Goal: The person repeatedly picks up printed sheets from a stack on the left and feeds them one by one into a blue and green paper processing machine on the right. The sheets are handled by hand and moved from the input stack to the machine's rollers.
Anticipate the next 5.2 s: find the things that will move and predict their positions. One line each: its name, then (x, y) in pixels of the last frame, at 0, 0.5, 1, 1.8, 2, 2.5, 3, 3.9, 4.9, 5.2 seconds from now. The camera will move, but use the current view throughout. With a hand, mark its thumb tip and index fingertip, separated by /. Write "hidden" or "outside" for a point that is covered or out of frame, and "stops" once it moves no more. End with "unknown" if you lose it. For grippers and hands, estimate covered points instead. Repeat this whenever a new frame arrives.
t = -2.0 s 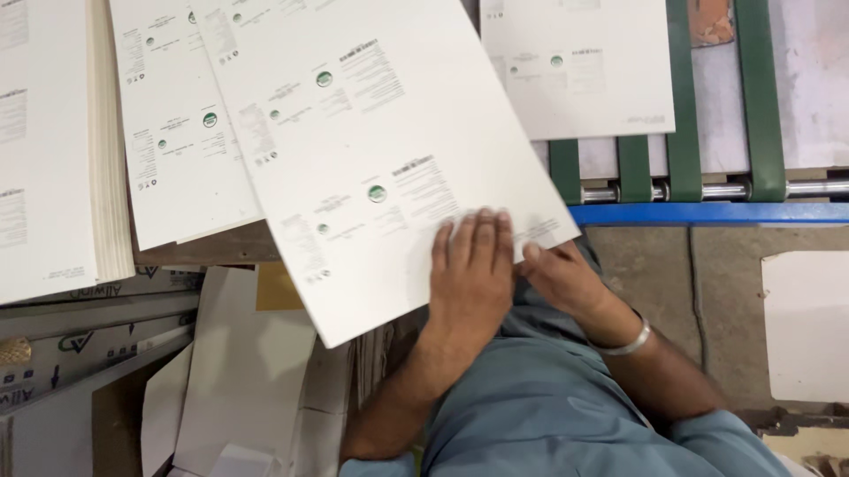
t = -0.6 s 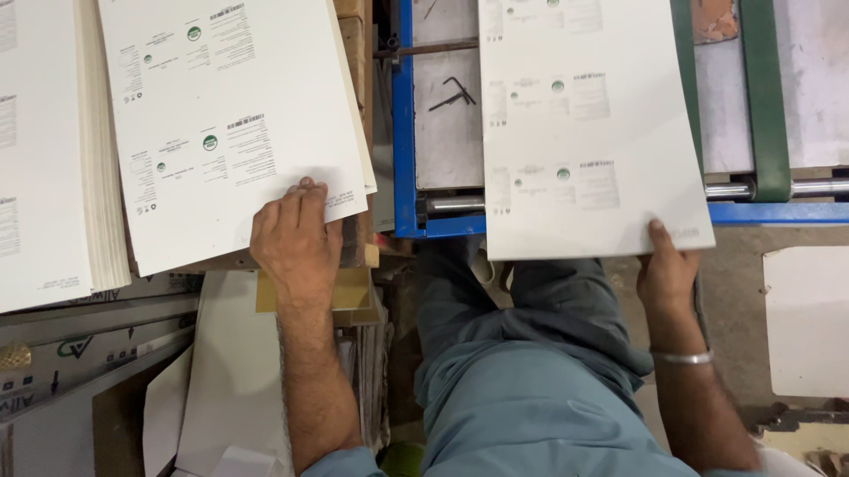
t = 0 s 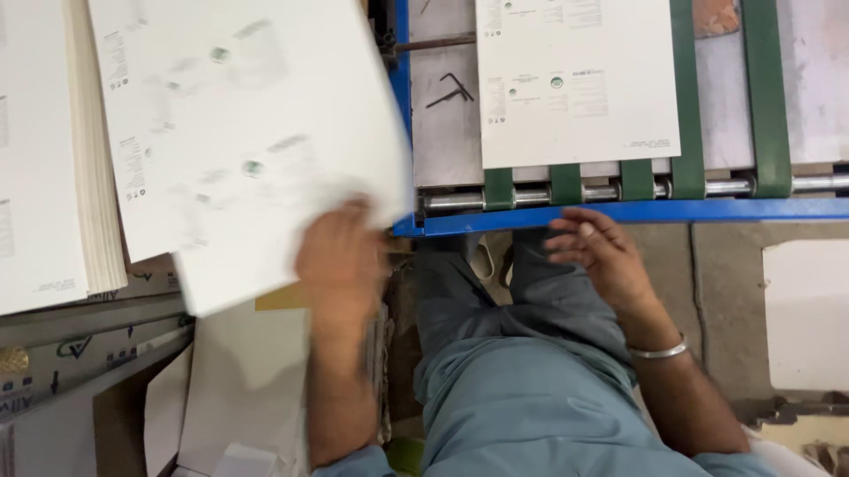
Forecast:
white printed sheet: (265, 126) (411, 125) (593, 112) (581, 67) (576, 54) (573, 24) (573, 24) hidden hidden hidden
white printed sheet: (130, 146) (130, 146) (130, 146) (219, 108) (214, 111) (223, 105) (360, 114) (582, 87) (585, 36) (585, 36)
white printed sheet: hidden hidden hidden hidden hidden hidden (162, 139) (219, 115) (382, 128) (542, 105)
left hand: (367, 228)/(364, 207) (477, 262)/(456, 215) (320, 204)/(301, 174) (315, 206)/(308, 193) (311, 207)/(304, 195) (320, 224)/(307, 194) (512, 247)/(499, 207) (327, 201)/(310, 183) (526, 271)/(510, 228) (374, 209)/(329, 169)
right hand: (585, 227)/(565, 212) (588, 207)/(581, 185) (685, 253)/(700, 239) (670, 189)/(674, 174) (672, 167)/(693, 152) (649, 108)/(631, 111) (514, 205)/(507, 180) (666, 219)/(677, 203) (533, 210)/(524, 191) (667, 193)/(678, 172)

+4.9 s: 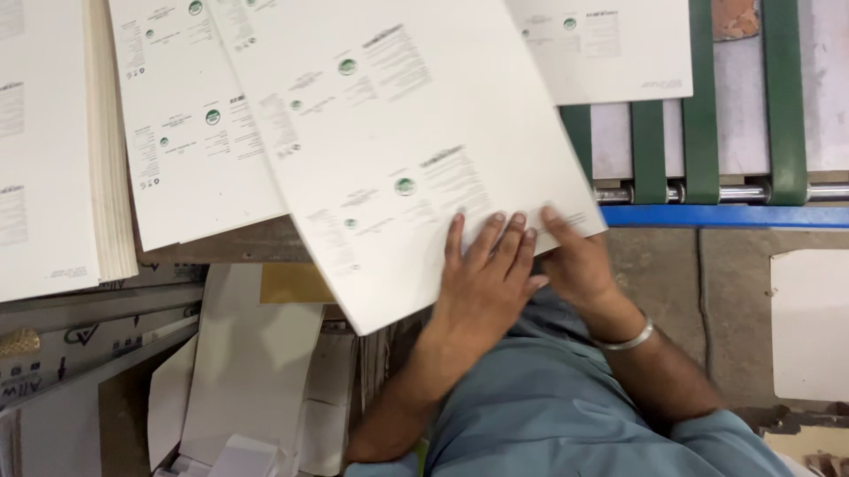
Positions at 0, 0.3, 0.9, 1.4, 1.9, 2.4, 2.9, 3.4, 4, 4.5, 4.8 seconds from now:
white printed sheet: (405, 126) (563, 109) (598, 136) (596, 80) (593, 36) (593, 36) hidden hidden hidden hidden hidden
white printed sheet: (186, 126) (186, 126) (220, 95) (237, 105) (308, 112) (380, 124) (619, 122) (603, 115) (597, 43) stops
white printed sheet: hidden hidden hidden hidden (167, 128) (167, 128) (167, 128) (246, 101) (233, 105) (392, 125) (490, 108)
left hand: (540, 277)/(526, 232) (387, 207)/(343, 165) (329, 186)/(324, 179) (345, 205)/(337, 187) (431, 236)/(428, 214) (522, 291)/(517, 243) (345, 193)/(322, 156) (336, 198)/(329, 190) (333, 211)/(325, 188) (531, 263)/(526, 228) (418, 224)/(380, 176)
right hand: (547, 215)/(538, 195) (683, 203)/(695, 182) (668, 286)/(673, 274) (664, 197)/(668, 182) (558, 242)/(537, 221) (544, 208)/(526, 202) (725, 253)/(721, 243) (696, 253)/(691, 245) (642, 196)/(625, 188) (538, 252)/(527, 216) (656, 197)/(660, 177)

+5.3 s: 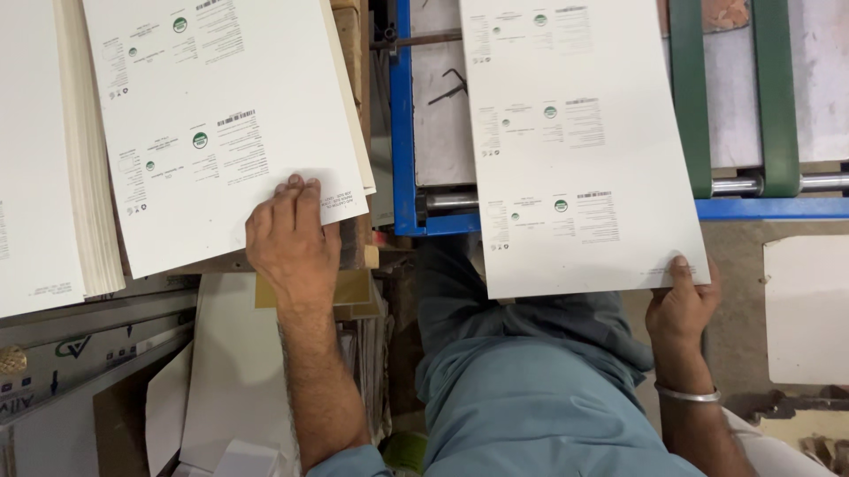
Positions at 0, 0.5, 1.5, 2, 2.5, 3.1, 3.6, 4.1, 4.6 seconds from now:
white printed sheet: (581, 126) (586, 93) (588, 13) outside hidden hidden hidden hidden hidden
white printed sheet: (223, 109) (217, 115) (219, 113) (386, 79) (589, 80) (552, 36) (438, 109) stops
white printed sheet: hidden hidden hidden (167, 116) (215, 101) (211, 123) (232, 143) (468, 101) (589, 146)
left hand: (328, 205)/(313, 185) (328, 203)/(313, 192) (321, 224)/(309, 198) (511, 247)/(489, 195) (321, 184)/(308, 168) (339, 199)/(323, 166) (321, 164)/(318, 143) (396, 232)/(357, 179) (342, 225)/(327, 195)
right hand: (680, 259)/(688, 243) (698, 217)/(710, 195) (664, 68)/(649, 68) (516, 194)/(518, 171) (674, 214)/(688, 195) (647, 149)/(641, 136) (562, 206)/(545, 199) (620, 193)/(618, 165) (663, 272)/(679, 255)

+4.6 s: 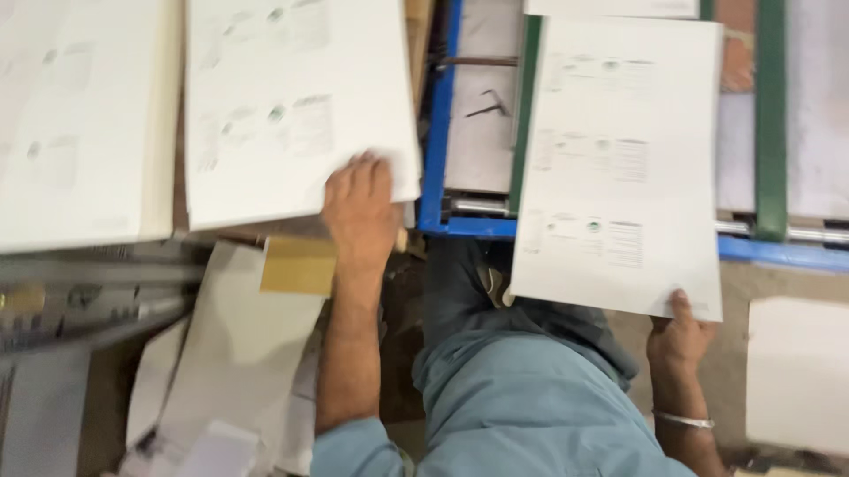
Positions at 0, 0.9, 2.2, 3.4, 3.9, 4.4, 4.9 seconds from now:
white printed sheet: (624, 159) (613, 61) hidden hidden hidden hidden hidden
white printed sheet: (299, 86) (285, 55) (605, 146) (620, 44) hidden hidden hidden
white printed sheet: hidden hidden (319, 36) (479, 52) (672, 65) (656, 117) (677, 103)
white printed sheet: hidden hidden hidden (230, 79) (230, 79) (296, 62) (312, 60)
left hand: (389, 195)/(383, 162) (370, 205)/(375, 166) (362, 175)/(365, 161) (522, 245)/(513, 201) (396, 175)/(369, 134) (378, 200)/(382, 172) (392, 209)/(389, 180)
right hand: (674, 289)/(690, 275) (629, 214)/(614, 207) (671, 278)/(676, 267) (549, 244)/(526, 223) (718, 192)/(732, 176) (672, 286)/(675, 274) (672, 232)/(682, 225)

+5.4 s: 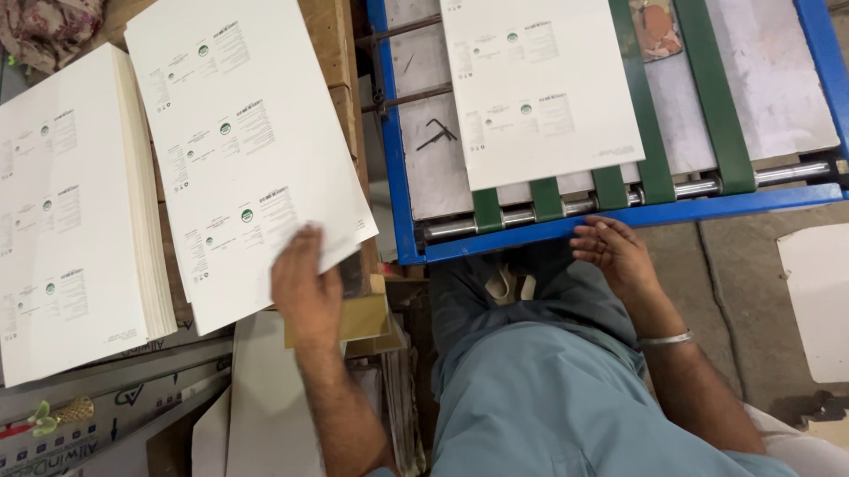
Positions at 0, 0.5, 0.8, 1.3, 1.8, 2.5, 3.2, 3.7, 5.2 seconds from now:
white printed sheet: (245, 146) (355, 143) (467, 107) (550, 125) (557, 87) (513, 43) (513, 43) hidden hidden
white printed sheet: hidden (205, 168) (205, 168) (248, 142) (262, 132) (256, 144) (463, 115) (559, 132) hidden
white printed sheet: hidden hidden hidden hidden hidden hidden (255, 150) (273, 139) (522, 95)
left hand: (335, 257)/(323, 226) (479, 269)/(462, 228) (411, 249)/(374, 212) (358, 238)/(337, 211) (364, 236)/(348, 216) (354, 244)/(348, 215) (448, 252)/(417, 213) (372, 235)/(357, 206) (371, 226)/(342, 193)
right hand: (603, 224)/(589, 218) (499, 256)/(480, 234) (599, 188)/(601, 172) (643, 243)/(647, 227) (638, 181)/(639, 170) (512, 244)/(492, 231) (599, 189)/(604, 174) (653, 240)/(659, 229) (635, 160)/(643, 138)

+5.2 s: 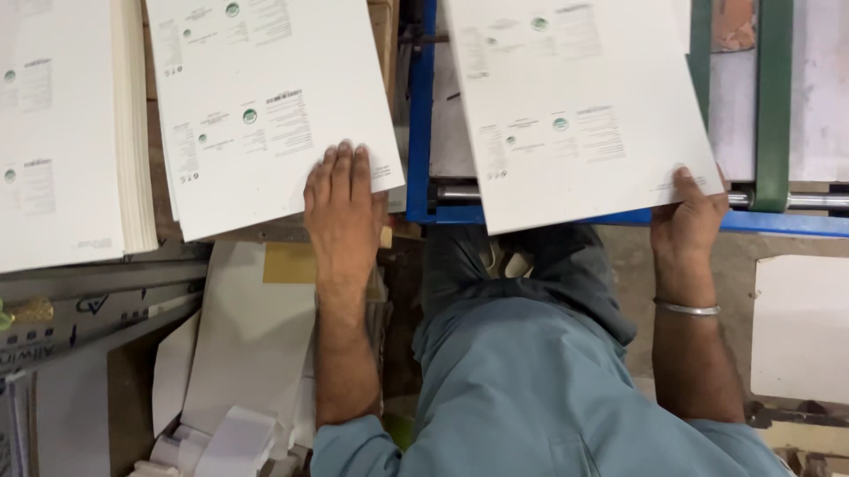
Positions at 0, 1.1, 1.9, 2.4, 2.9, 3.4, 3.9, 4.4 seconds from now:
white printed sheet: (577, 73) (597, 73) (698, 74) hidden hidden hidden hidden hidden
white printed sheet: (272, 80) (276, 81) (562, 125) (624, 120) (675, 151) (676, 70) stops
white printed sheet: hidden hidden (317, 82) (270, 81) (264, 63) (267, 71) (253, 59) (479, 104)
left hand: (388, 193)/(362, 150) (374, 215)/(365, 180) (488, 235)/(465, 185) (359, 185)/(344, 154) (344, 184)/(338, 155) (339, 213)/(336, 180) (318, 204)/(316, 166) (447, 242)/(414, 193)
right hand: (680, 169)/(694, 147) (650, 192)/(640, 185) (651, 215)/(658, 193) (677, 254)/(686, 240) (676, 251)/(681, 236) (644, 210)/(632, 205) (607, 237)/(590, 224) (617, 216)/(618, 197)

